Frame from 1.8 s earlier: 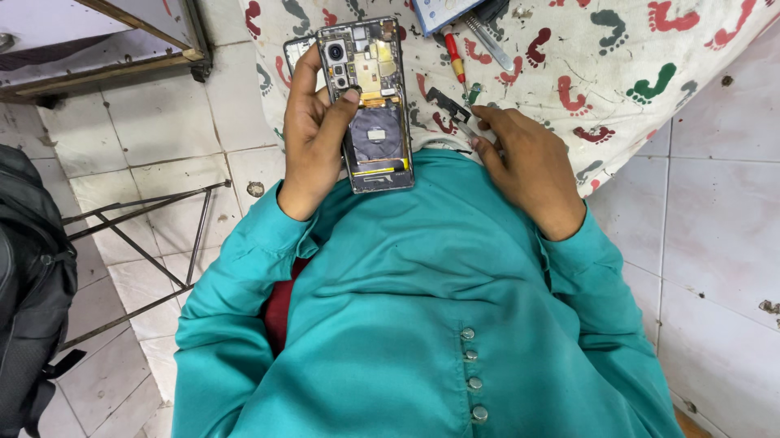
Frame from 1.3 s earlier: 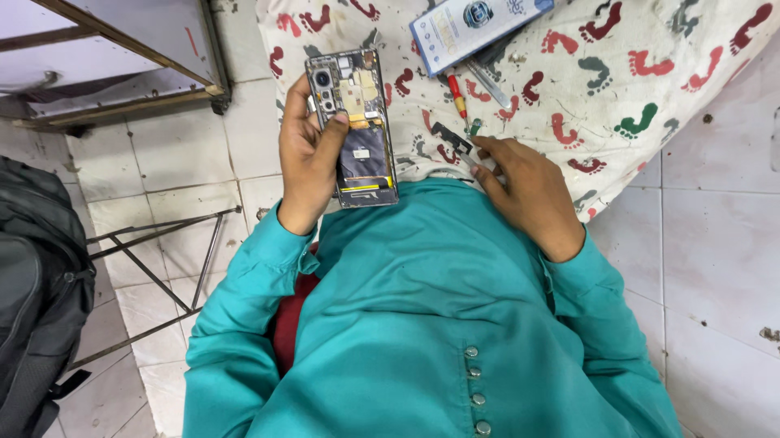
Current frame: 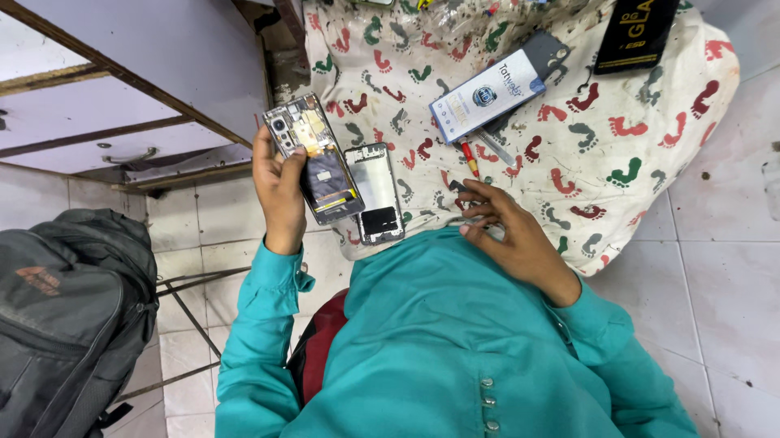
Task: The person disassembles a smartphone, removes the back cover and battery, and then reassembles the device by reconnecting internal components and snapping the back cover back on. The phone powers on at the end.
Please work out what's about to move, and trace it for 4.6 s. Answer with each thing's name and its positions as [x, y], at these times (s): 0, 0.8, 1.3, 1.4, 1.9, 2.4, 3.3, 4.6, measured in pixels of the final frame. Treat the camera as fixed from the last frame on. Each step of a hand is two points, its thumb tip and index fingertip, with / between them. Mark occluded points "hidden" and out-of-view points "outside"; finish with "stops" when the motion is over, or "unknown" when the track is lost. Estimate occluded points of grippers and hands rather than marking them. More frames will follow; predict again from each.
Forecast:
smartphone with open back: [313, 158] [319, 164] [349, 173] [350, 174] [350, 168] [362, 182] [389, 192] [429, 235]
blue and white screen protector box: [487, 95] [487, 95] [486, 90] [484, 79] [412, 133] [402, 153] stops
left hand: [300, 151]/[280, 116] [305, 153]/[293, 125] [336, 164]/[330, 134] [338, 163]/[332, 132] [339, 156]/[331, 127] [351, 174]/[345, 144] [383, 187]/[371, 154] [417, 250]/[399, 225]
right hand: [464, 230]/[465, 180] [389, 189]/[388, 132] [492, 96]/[473, 72] [488, 83]/[471, 72] [422, 155]/[412, 131] [490, 222]/[488, 210] [454, 210]/[455, 184] [439, 244]/[455, 215]

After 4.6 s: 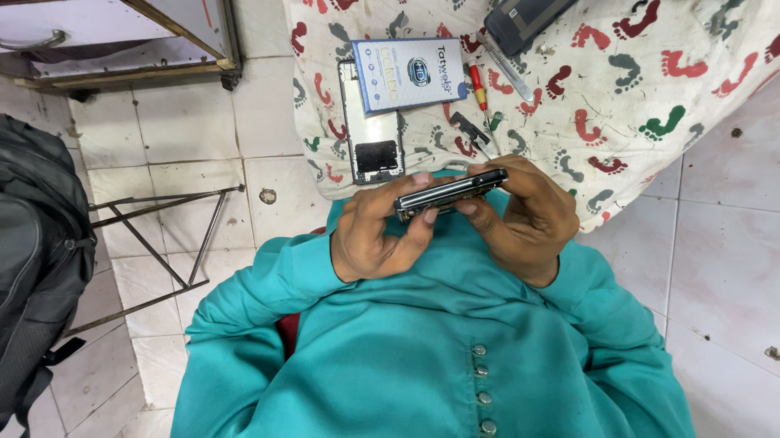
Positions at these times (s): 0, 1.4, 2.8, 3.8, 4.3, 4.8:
smartphone with open back: [450, 195] [446, 205] [452, 206] [462, 215] [461, 218] [495, 234]
left hand: [431, 210]/[416, 181] [428, 216]/[418, 154] [435, 217]/[426, 160] [446, 231]/[437, 173] [443, 231]/[437, 173] [451, 247]/[454, 219]
right hand: [460, 206]/[484, 171] [468, 220]/[494, 182] [474, 203]/[494, 181] [484, 216]/[495, 201] [482, 227]/[495, 203] [491, 230]/[496, 218]

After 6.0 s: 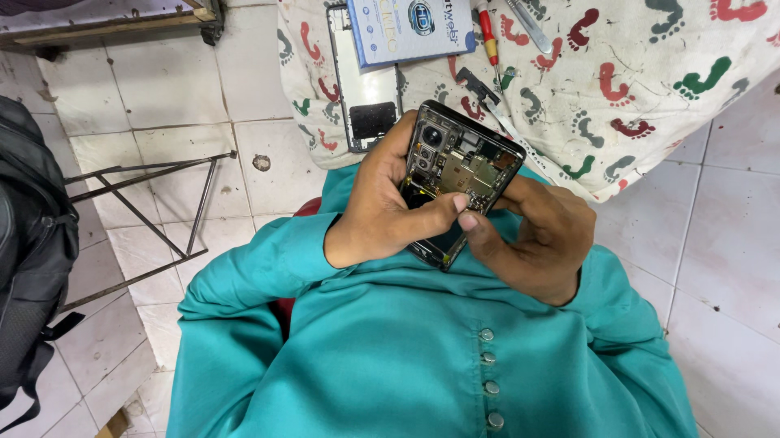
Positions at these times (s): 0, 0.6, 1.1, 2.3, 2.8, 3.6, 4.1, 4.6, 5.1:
smartphone with open back: [453, 183] [448, 128] [465, 119] [603, 134] [601, 145] [590, 143] [589, 145] [582, 131] [589, 121]
left hand: [457, 203]/[463, 144] [440, 165]/[424, 87] [410, 196]/[437, 87] [390, 176]/[425, 63] [319, 255]/[363, 182] [278, 344]/[341, 280] [198, 403]/[293, 344] [474, 207]/[498, 181] [483, 230]/[504, 209]
right hand: [465, 214]/[483, 180] [448, 175]/[508, 97] [430, 183]/[458, 131] [673, 157]/[590, 78] [683, 156]/[568, 81] [673, 149]/[559, 77] [672, 146]/[562, 83] [676, 110]/[557, 48] [678, 73]/[570, 27]

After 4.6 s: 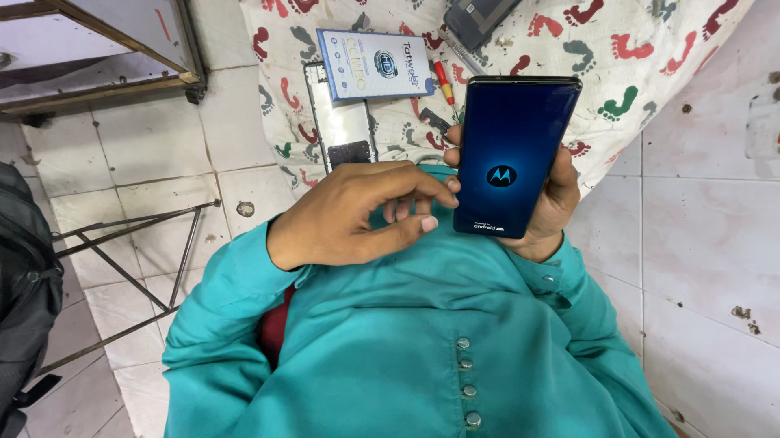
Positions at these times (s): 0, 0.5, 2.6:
smartphone with open back: [512, 157] [516, 149] [467, 151]
left hand: [427, 226]/[446, 203] [438, 246]/[455, 227] outside
right hand: [577, 136]/[482, 93] [576, 107]/[488, 77] [516, 112]/[455, 81]

